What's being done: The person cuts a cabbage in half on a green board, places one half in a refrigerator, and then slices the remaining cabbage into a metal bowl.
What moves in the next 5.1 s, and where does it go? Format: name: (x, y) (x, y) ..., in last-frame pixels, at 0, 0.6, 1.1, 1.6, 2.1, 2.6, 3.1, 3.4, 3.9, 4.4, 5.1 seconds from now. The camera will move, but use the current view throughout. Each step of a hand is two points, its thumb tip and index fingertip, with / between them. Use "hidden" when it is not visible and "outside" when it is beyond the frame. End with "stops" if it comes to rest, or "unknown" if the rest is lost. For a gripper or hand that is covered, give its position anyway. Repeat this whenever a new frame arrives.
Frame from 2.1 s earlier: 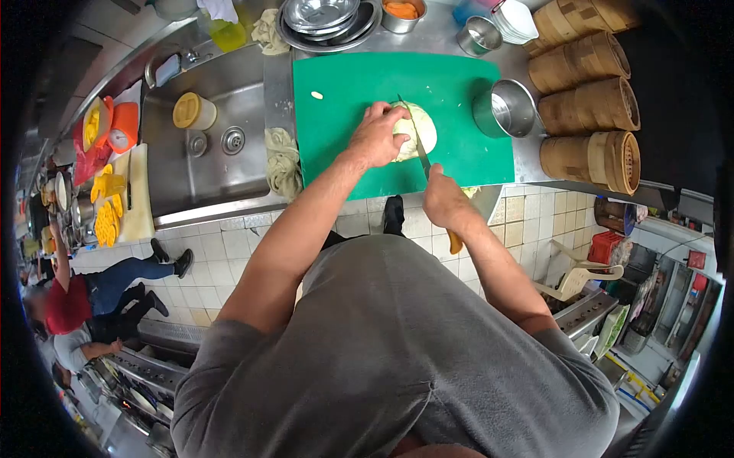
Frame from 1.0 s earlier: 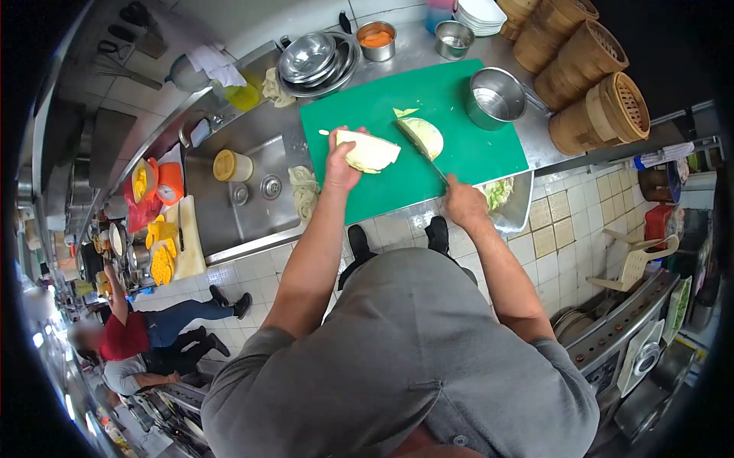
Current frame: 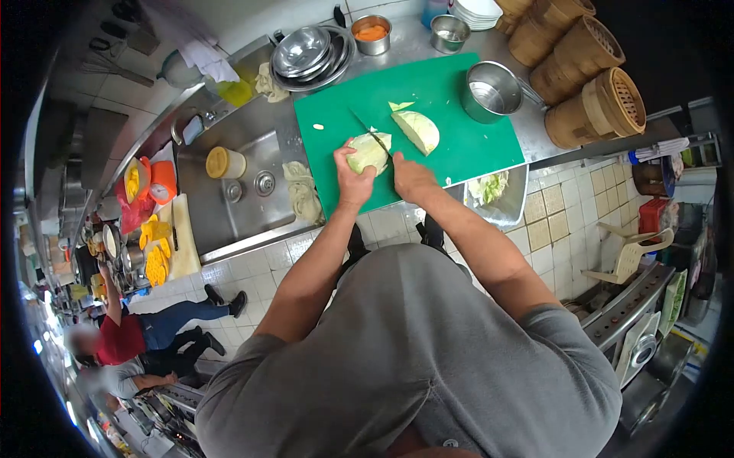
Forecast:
chef's knife with yellow handle: (384, 148) (462, 126) (465, 132) (465, 132) (465, 132) (463, 128) (468, 143) (433, 162) (418, 178) (398, 150) (388, 149)
cabbage wedge: (368, 153) (336, 170) (334, 157) (371, 144) (376, 149) (383, 141) (383, 154) stops
cabbage wedge: (419, 131) (419, 131) (419, 131) (419, 131) (406, 122) (400, 109) stops
left hand: (368, 167)/(352, 150) (324, 197)/(310, 160) (333, 171)/(322, 150) (392, 169)/(403, 150) (384, 162)/(370, 133) (389, 140)/(382, 120) (383, 149)/(378, 131) (379, 143)/(375, 132) stops
right hand: (403, 173)/(403, 166) (465, 152)/(470, 141) (378, 142)/(376, 138) (513, 199)/(512, 193) (411, 137)/(412, 109) (453, 158)/(463, 134) (472, 173)/(476, 149) (449, 196)/(452, 179) (437, 217)/(441, 203) (410, 178)/(416, 171) (406, 179)/(411, 174)

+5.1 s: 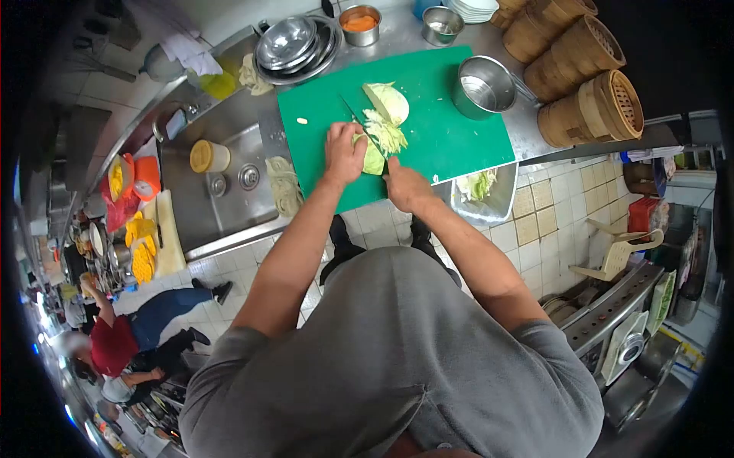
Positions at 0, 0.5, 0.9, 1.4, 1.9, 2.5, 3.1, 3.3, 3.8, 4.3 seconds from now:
chef's knife with yellow handle: (374, 145) (401, 171) (383, 156) (393, 169) (373, 152) (390, 176) (373, 154) (382, 159) (386, 176) (372, 152)
left hand: (364, 138)/(360, 130) (360, 141)/(356, 132) (359, 141)/(357, 132) (354, 140)/(353, 134) (354, 142)/(354, 136) (354, 145)/(349, 137) stops
right hand: (391, 176)/(397, 171) (419, 206)/(425, 196) (404, 188)/(402, 182) (416, 201)/(418, 193) (393, 179)/(392, 174) (415, 208)/(415, 200) (393, 181)/(392, 173) (403, 191)/(402, 181) (411, 209)/(408, 198) (389, 181)/(390, 173)

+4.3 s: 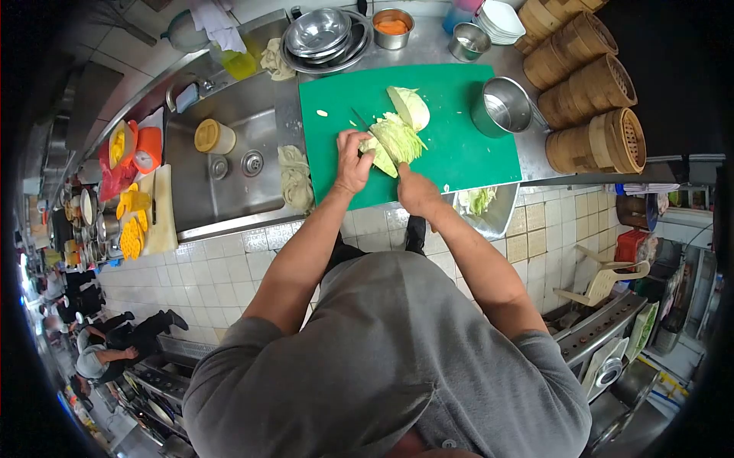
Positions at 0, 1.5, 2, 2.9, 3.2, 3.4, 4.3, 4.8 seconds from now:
chef's knife with yellow handle: (389, 155) (390, 160) (403, 170) (388, 158) (393, 161) (403, 168) (406, 184) (398, 172)
right hand: (403, 185)/(405, 177) (409, 192)/(409, 185) (424, 205)/(425, 196) (404, 187)/(404, 181) (409, 190)/(410, 182) (420, 201)/(424, 195) (430, 221)/(429, 209) (415, 201)/(414, 194)

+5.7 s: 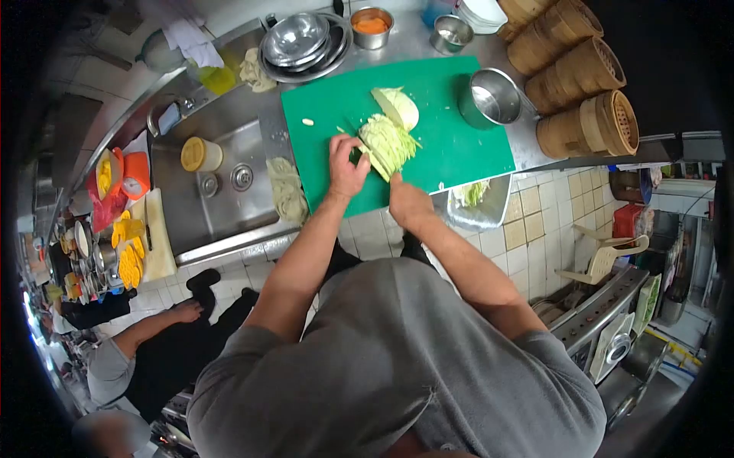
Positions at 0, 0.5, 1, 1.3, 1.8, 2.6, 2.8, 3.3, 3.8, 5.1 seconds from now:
chef's knife with yellow handle: (383, 168) (441, 146) (454, 136) (454, 136) (454, 136) (454, 136) (454, 136) (454, 136) (452, 133) (471, 187)
cabbage wedge: (387, 145) (388, 146) (381, 141) (380, 137) (404, 153) (484, 85) (485, 87) (480, 95) (490, 101) (490, 101)
left hand: (365, 160)/(359, 149) (368, 156)/(362, 145) (366, 152)/(366, 138) (357, 128)/(358, 119) (352, 92)/(346, 86) (344, 156)/(329, 137) (344, 156)/(329, 137) (348, 157)/(334, 138) (362, 127)/(346, 109) (394, 167)/(390, 137)
right hand: (400, 193)/(399, 188) (445, 172)/(450, 166) (374, 169)/(391, 125) (379, 160)/(384, 126) (409, 159)/(410, 129) (486, 102)/(492, 83) (487, 105)/(491, 83) (483, 103)/(475, 90) (460, 170)/(464, 151) (479, 216)/(479, 205)

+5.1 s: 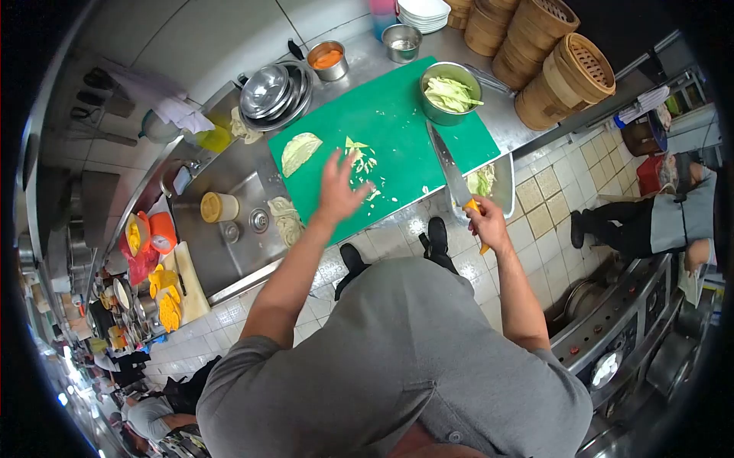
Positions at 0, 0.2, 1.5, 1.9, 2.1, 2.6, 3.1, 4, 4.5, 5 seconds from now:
chef's knife with yellow handle: (456, 183) (459, 197) (452, 183) (443, 191) (433, 199) (411, 195) (390, 195) (419, 130) (488, 108) (491, 104)
left hand: (368, 182)/(357, 157) (409, 213)/(405, 188) (423, 174)/(420, 165) (387, 146)/(382, 148) (361, 141)/(360, 136) (355, 177)/(343, 159) (383, 170)/(364, 151) (420, 95)/(416, 86) (458, 84)/(452, 71) (307, 160)/(291, 134)
right hand: (467, 209)/(468, 198) (467, 223)/(470, 211) (467, 209)/(470, 193) (455, 223)/(456, 208) (444, 225)/(445, 211) (421, 219)/(419, 204) (397, 215)/(398, 199) (430, 156)/(426, 140) (500, 127)/(497, 113) (493, 120)/(492, 108)

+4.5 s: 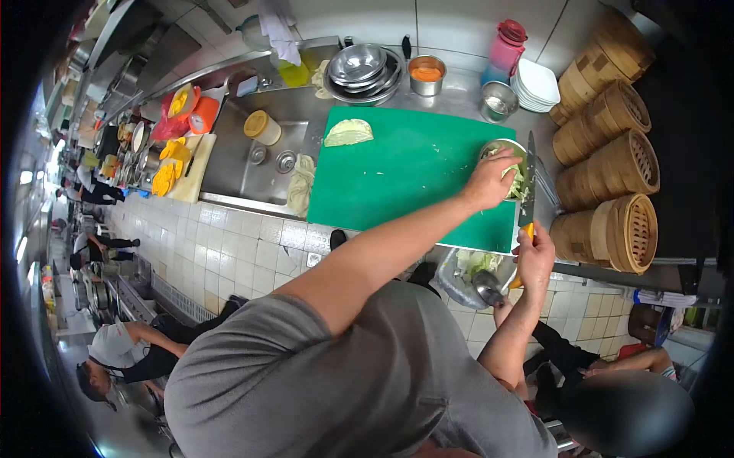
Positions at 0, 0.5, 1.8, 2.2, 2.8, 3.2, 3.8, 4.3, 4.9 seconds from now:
chef's knife with yellow handle: (528, 208) (533, 207) (406, 224) (393, 178) (458, 173) (463, 181) (463, 181) (460, 177) (418, 224)
cabbage wedge: (349, 133) (355, 130) (375, 180) (373, 180) (348, 153) (350, 162) (350, 162) (377, 172) (407, 175)
left hand: (512, 172)/(516, 157) (350, 144)/(352, 115) (370, 189)/(359, 167) (370, 189)/(359, 166) (341, 186)/(346, 172) (340, 208)/(343, 187) (330, 206)/(329, 194) (372, 180)/(376, 155) (405, 177)/(409, 159)
right hand: (521, 232)/(529, 219) (519, 222)/(528, 212) (415, 263)/(414, 249) (400, 207)/(402, 201) (435, 196)/(445, 187) (382, 183)/(385, 179) (464, 277)/(467, 274) (453, 226)/(461, 208) (414, 244)/(422, 241)

